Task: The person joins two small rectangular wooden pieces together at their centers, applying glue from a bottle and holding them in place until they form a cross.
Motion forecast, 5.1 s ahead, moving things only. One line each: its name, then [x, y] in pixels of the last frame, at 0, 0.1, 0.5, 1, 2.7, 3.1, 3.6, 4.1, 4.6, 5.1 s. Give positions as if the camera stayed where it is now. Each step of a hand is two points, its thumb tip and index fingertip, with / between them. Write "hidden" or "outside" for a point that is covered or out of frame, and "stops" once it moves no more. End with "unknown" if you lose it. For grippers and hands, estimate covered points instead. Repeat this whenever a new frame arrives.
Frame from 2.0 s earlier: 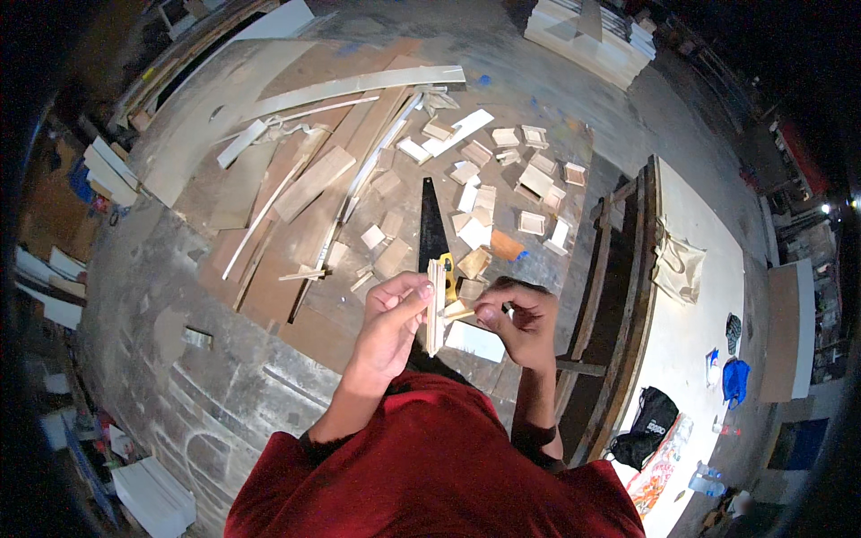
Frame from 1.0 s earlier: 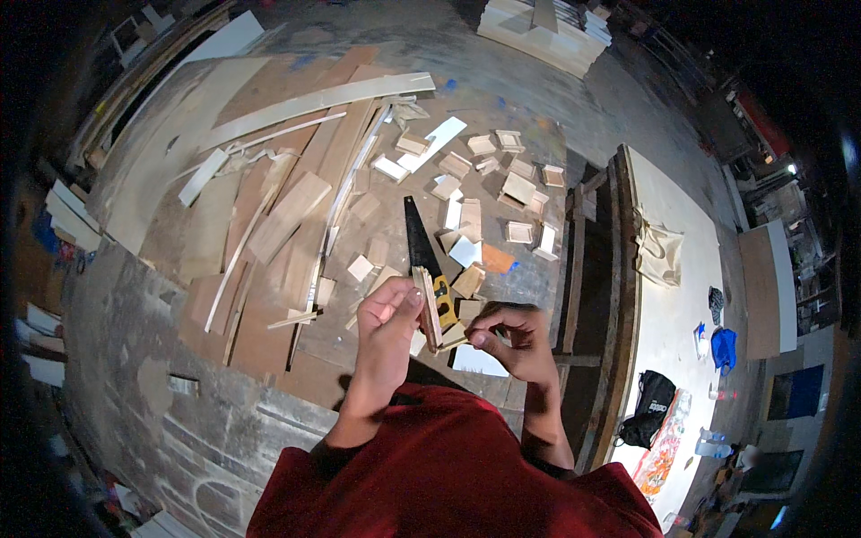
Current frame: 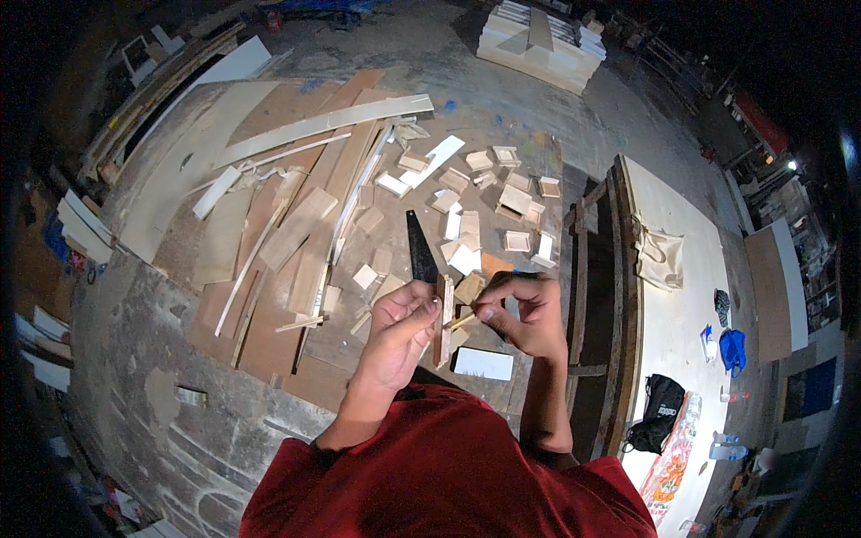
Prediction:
small rectangular plywood piece: [443, 320] [448, 325] [452, 326] [454, 312] [456, 315] [448, 317] [440, 313] [402, 296] [429, 317] [434, 309]
thin wooden stick: [461, 320] [466, 304] [472, 302] [470, 338] [482, 293] [483, 287] [478, 292] [473, 291] [456, 277] [454, 304]
left hand: [433, 304]/[435, 300] [436, 307]/[436, 304] [442, 311]/[440, 311] [442, 297]/[443, 292] [451, 307]/[447, 298] [448, 306]/[445, 298] [437, 302]/[431, 289] [391, 281]/[411, 272] [419, 302]/[432, 283] [424, 292]/[434, 277]
right hand: [481, 305]/[485, 301] [482, 297]/[487, 295] [491, 295]/[494, 293] [488, 327]/[490, 324] [494, 281]/[496, 280] [495, 277]/[495, 275] [491, 285]/[491, 281] [490, 287]/[490, 280] [480, 274]/[482, 273] [476, 297]/[481, 294]

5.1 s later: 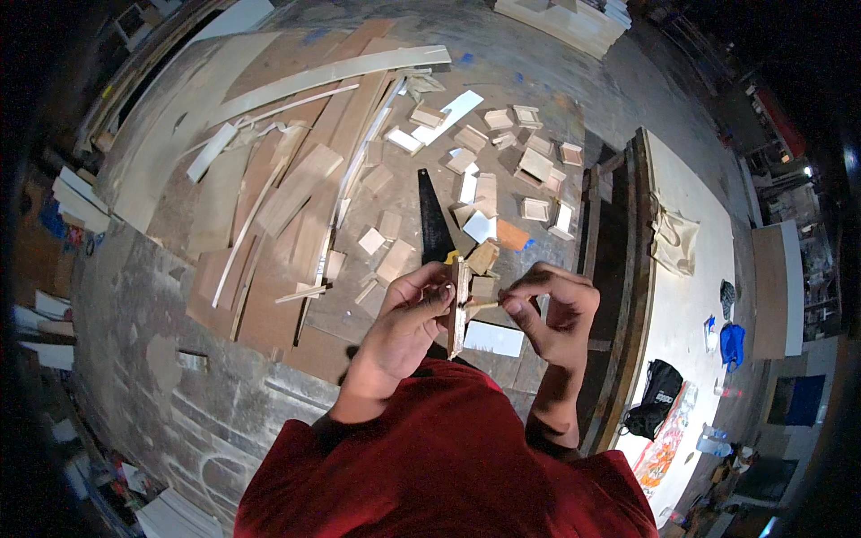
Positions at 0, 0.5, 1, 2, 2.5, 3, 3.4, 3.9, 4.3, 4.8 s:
small rectangular plywood piece: [457, 308] [464, 303] [435, 292] [486, 332] [527, 369] [539, 370] [531, 351] [528, 334] [508, 331] [425, 340]
thin wooden stick: [482, 305] [486, 326] [481, 324] [499, 352] [547, 367] [544, 360] [538, 342] [549, 344] [525, 348] [489, 336]
left hand: [448, 288]/[459, 269] [452, 287]/[461, 264] [425, 277]/[430, 270] [481, 320]/[484, 313] [521, 358]/[522, 354] [531, 362]/[532, 352] [521, 341]/[523, 331] [518, 323]/[518, 311] [499, 317]/[499, 306] [411, 331]/[412, 318]
right hand: [508, 299]/[513, 296] [509, 315]/[513, 310] [500, 320]/[501, 314] [513, 354]/[511, 351] [561, 357]/[557, 357] [559, 353]/[554, 352] [556, 334]/[550, 336] [564, 328]/[562, 323] [544, 335]/[541, 333] [495, 339]/[494, 339]

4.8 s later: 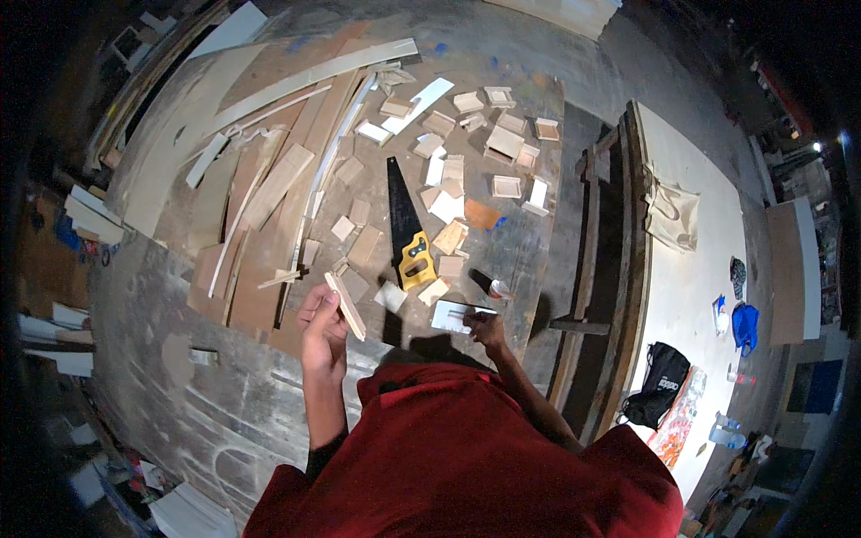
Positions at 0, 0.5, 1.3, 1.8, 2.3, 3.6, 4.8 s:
small rectangular plywood piece: [346, 305] [344, 292] [348, 274] [378, 281] [389, 286] [404, 287] [483, 297]
flat glue-covered spreader strip: hidden hidden [502, 296] [503, 290] [508, 293] [506, 284] [527, 264]
left hand: [330, 296]/[333, 285] [335, 285]/[339, 277] [338, 265]/[343, 249] [370, 273]/[375, 256] [379, 279]/[388, 269] [396, 280]/[404, 271] [473, 287]/[484, 271]
right hand: [465, 318]/[465, 318] [489, 317]/[490, 317] [515, 294]/[519, 293] [516, 291]/[517, 290] [523, 292]/[523, 291] [517, 272]/[525, 276] [555, 278]/[555, 263]

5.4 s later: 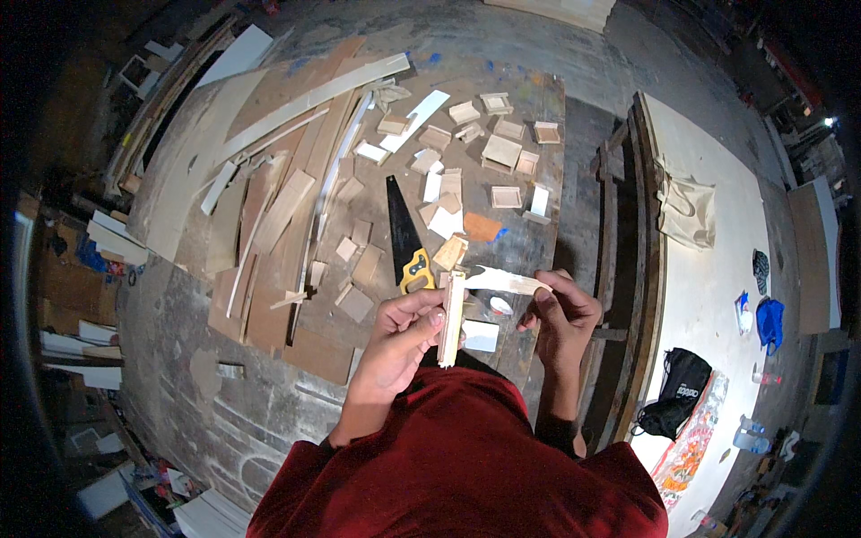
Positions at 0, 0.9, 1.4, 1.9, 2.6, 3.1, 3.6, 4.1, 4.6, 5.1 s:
small rectangular plywood piece: [452, 319] [458, 312] [450, 314] [448, 323] [445, 325] [446, 318] [445, 317] [444, 313] [438, 312] [403, 298]
flat glue-covered spreader strip: [506, 281] [503, 288] [498, 300] [492, 304] [508, 283] [498, 280] [485, 287] [486, 287] [481, 294] [447, 290]
left hand: [439, 316]/[453, 294] [444, 313]/[453, 289] [435, 314]/[445, 292] [433, 325]/[446, 303] [429, 318]/[441, 295] [433, 314]/[444, 290] [428, 307]/[446, 289] [430, 306]/[450, 288] [430, 323]/[435, 290] [389, 313]/[396, 295]
right hand: [538, 291]/[537, 276] [532, 291]/[528, 278] [531, 296]/[526, 284] [522, 299]/[517, 287] [538, 292]/[537, 287] [533, 301]/[537, 298] [518, 307]/[517, 297] [521, 306]/[519, 296] [506, 316]/[506, 298] [472, 314]/[474, 295]

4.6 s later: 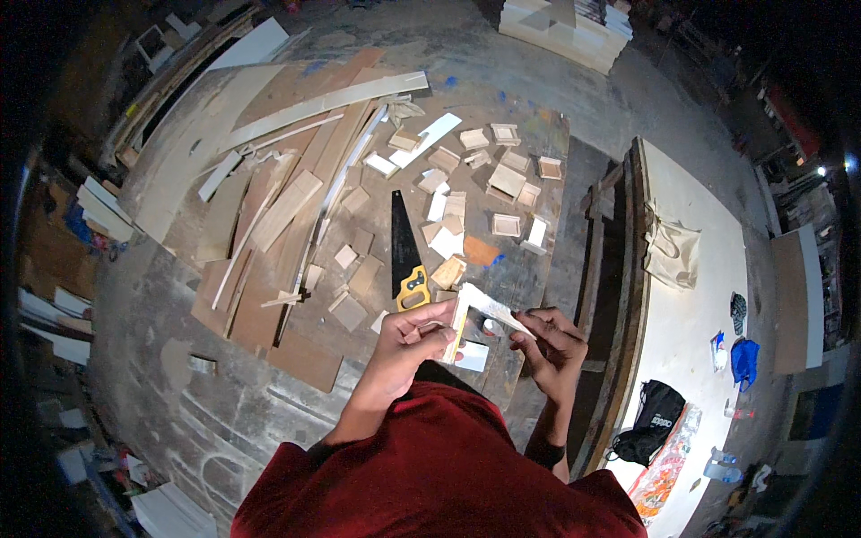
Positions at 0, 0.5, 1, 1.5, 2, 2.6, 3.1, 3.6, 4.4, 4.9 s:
small rectangular plywood piece: [457, 324] [423, 308] [385, 299] [390, 306] [453, 326] [510, 360] [525, 370] [524, 362] [530, 336] [527, 333]
flat glue-covered spreader strip: [496, 311] [467, 304] [435, 295] [429, 293] [494, 325] [543, 357] [556, 351] [557, 352] [555, 352] [551, 345]
left hand: [449, 334]/[455, 304] [409, 322]/[415, 305] [373, 308]/[382, 299] [376, 317]/[384, 303] [439, 338]/[444, 320] [497, 380]/[497, 357] [518, 389]/[516, 365] [514, 376]/[514, 356] [518, 349]/[521, 332] [515, 346]/[518, 332]
right hand: [518, 333]/[520, 316] [490, 328]/[493, 311] [456, 317]/[457, 300] [452, 314]/[452, 298] [514, 345]/[514, 328] [562, 370]/[567, 357] [573, 369]/[583, 357] [570, 368]/[581, 357] [568, 363]/[572, 352] [565, 359]/[570, 346]

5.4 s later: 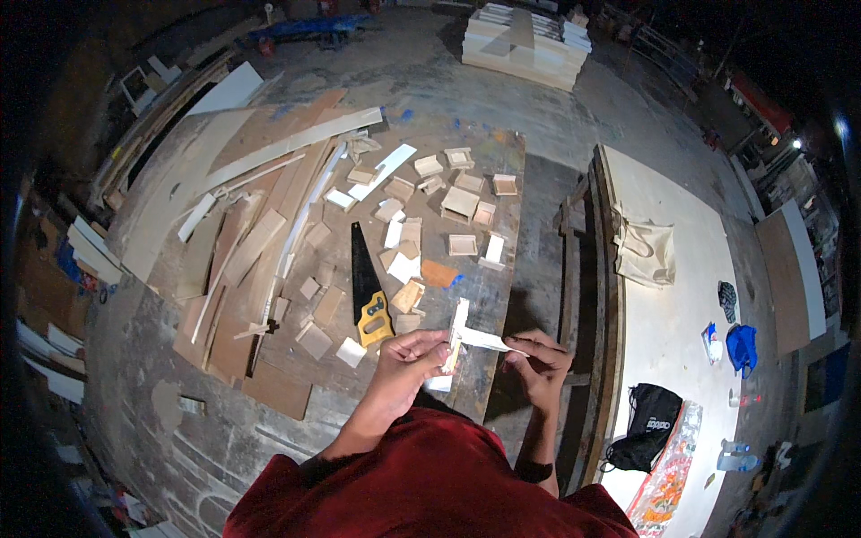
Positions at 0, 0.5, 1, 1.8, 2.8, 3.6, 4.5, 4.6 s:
small rectangular plywood piece: [456, 335] [460, 331] [455, 330] [465, 328] [396, 333] [391, 332] [432, 315] [439, 323]
flat glue-covered spreader strip: [488, 342] [487, 337] [488, 337] [498, 327] [466, 343] [462, 351] [484, 325] [475, 330]
left hand: [443, 351]/[447, 335] [446, 350]/[450, 330] [443, 350]/[446, 330] [447, 344]/[453, 327] [387, 348]/[391, 337] [386, 348]/[384, 340] [414, 334]/[419, 322] [415, 340]/[422, 329]
right hand: [509, 351]/[510, 338] [515, 344]/[513, 334] [516, 333]/[511, 334] [527, 328]/[520, 329] [489, 348]/[488, 344] [471, 353]/[471, 349] [513, 344]/[514, 330] [505, 348]/[507, 333]

